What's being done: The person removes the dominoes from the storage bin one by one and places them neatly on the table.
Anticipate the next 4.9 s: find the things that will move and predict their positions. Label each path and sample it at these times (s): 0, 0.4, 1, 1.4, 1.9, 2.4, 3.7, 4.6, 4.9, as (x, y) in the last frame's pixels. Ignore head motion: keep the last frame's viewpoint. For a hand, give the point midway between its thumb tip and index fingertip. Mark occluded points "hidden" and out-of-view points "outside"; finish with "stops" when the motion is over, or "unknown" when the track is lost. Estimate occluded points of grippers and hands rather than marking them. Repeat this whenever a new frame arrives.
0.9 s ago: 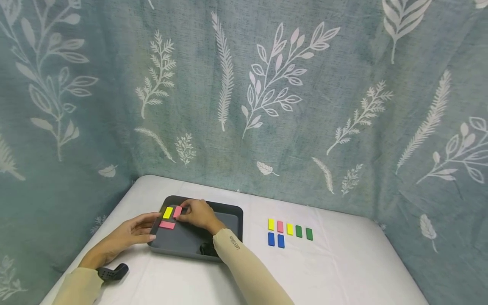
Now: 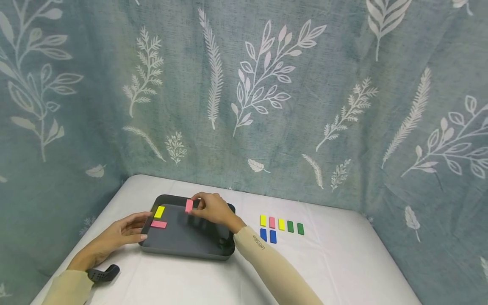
pink domino: (189, 206) (204, 207) (229, 210) (244, 215) (259, 223) (277, 230) (283, 238) stops
right hand: (198, 205) (212, 206) (236, 209) (249, 214) (265, 221) (282, 229) (289, 236) (282, 223) (271, 216)

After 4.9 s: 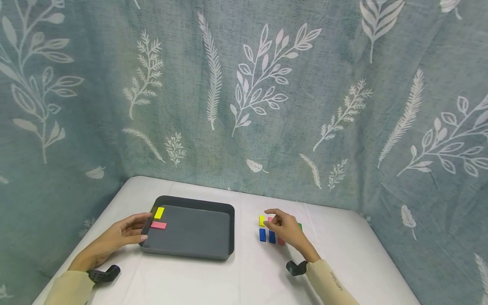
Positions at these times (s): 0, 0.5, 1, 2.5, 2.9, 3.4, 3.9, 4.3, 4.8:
right hand: (269, 215) (249, 206) (230, 200) (179, 208) (171, 209) (171, 210) (170, 211) (170, 210) (175, 206)

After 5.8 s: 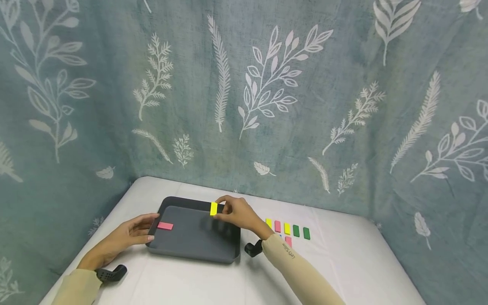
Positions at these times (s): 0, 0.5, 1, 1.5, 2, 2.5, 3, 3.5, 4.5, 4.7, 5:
yellow domino: (213, 208) (239, 214) (259, 221) (279, 231) (291, 239) (298, 243) (298, 245) stops
right hand: (221, 208) (245, 214) (265, 220) (285, 229) (296, 237) (304, 241) (303, 243) (304, 243) (289, 224) (279, 218) (266, 212)

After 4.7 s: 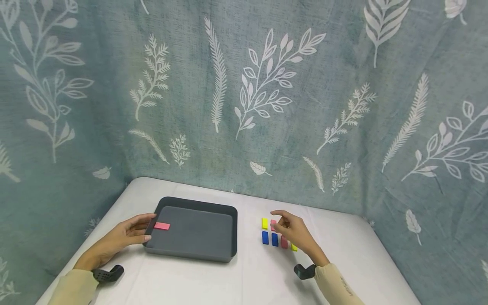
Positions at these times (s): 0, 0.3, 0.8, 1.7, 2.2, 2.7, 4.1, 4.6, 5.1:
right hand: (275, 217) (262, 210) (238, 203) (203, 203) (188, 207) (181, 214) (177, 224) (179, 222) (176, 219)

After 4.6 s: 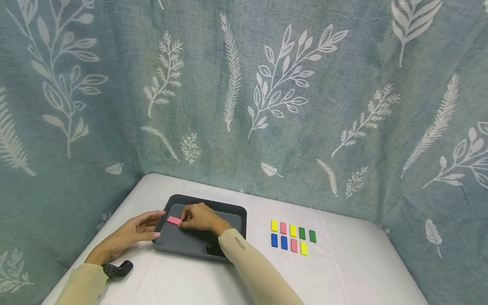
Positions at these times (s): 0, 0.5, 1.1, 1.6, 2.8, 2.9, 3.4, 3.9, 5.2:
pink domino: (175, 220) (174, 221) (177, 221) (184, 216) (234, 216) (240, 217) (260, 225) (281, 233) (316, 249)
right hand: (188, 221) (186, 218) (186, 220) (192, 215) (241, 215) (246, 216) (266, 223) (286, 231) (320, 247)

